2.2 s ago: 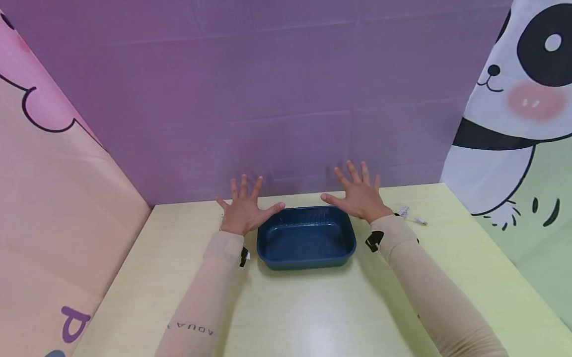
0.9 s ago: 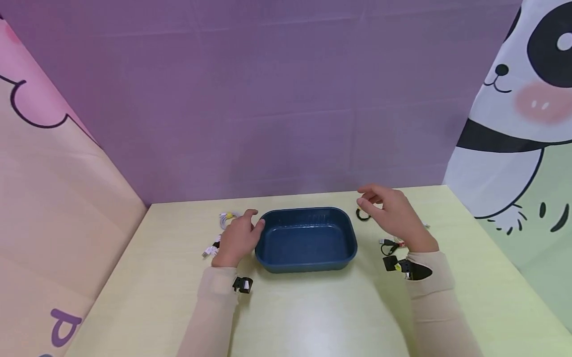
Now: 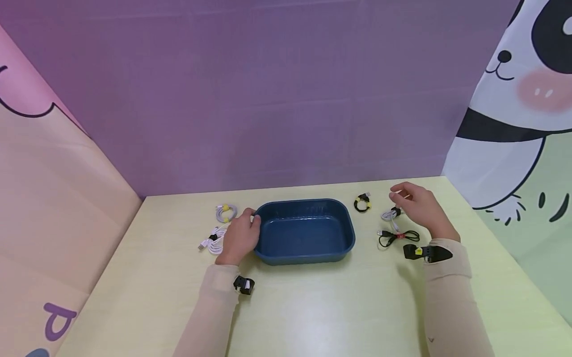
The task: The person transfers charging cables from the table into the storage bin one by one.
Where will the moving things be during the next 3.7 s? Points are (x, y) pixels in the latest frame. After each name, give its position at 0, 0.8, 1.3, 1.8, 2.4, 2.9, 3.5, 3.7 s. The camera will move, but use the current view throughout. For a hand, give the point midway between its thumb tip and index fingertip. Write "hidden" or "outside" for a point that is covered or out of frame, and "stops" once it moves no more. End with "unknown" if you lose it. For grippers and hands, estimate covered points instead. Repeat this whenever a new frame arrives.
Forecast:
right hand: (379, 192) (382, 204) (380, 207) (380, 207) (382, 203) (382, 202) (382, 196) (382, 195)

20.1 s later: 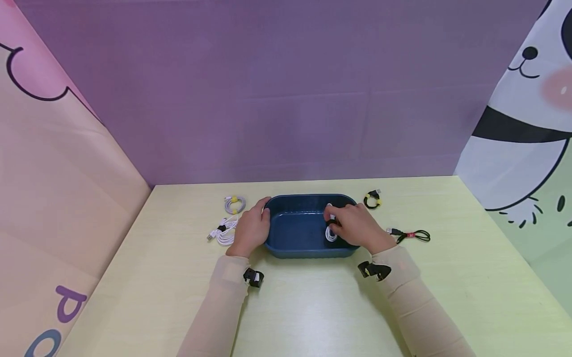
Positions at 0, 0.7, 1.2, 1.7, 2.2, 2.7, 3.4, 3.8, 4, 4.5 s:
right hand: (320, 222) (319, 225) (319, 227) (317, 230) (317, 230) (317, 227) (327, 209) (347, 197) (356, 196) (363, 200)

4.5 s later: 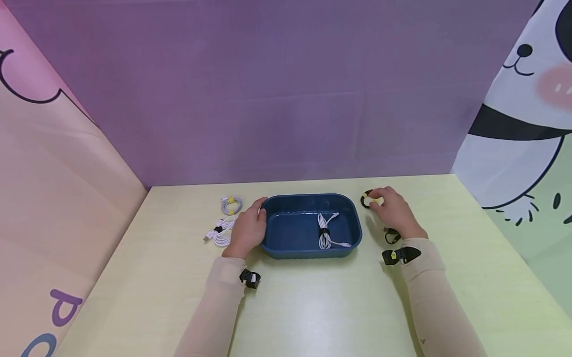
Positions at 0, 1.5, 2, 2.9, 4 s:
right hand: (360, 199) (360, 216) (361, 217) (362, 221) (362, 213)

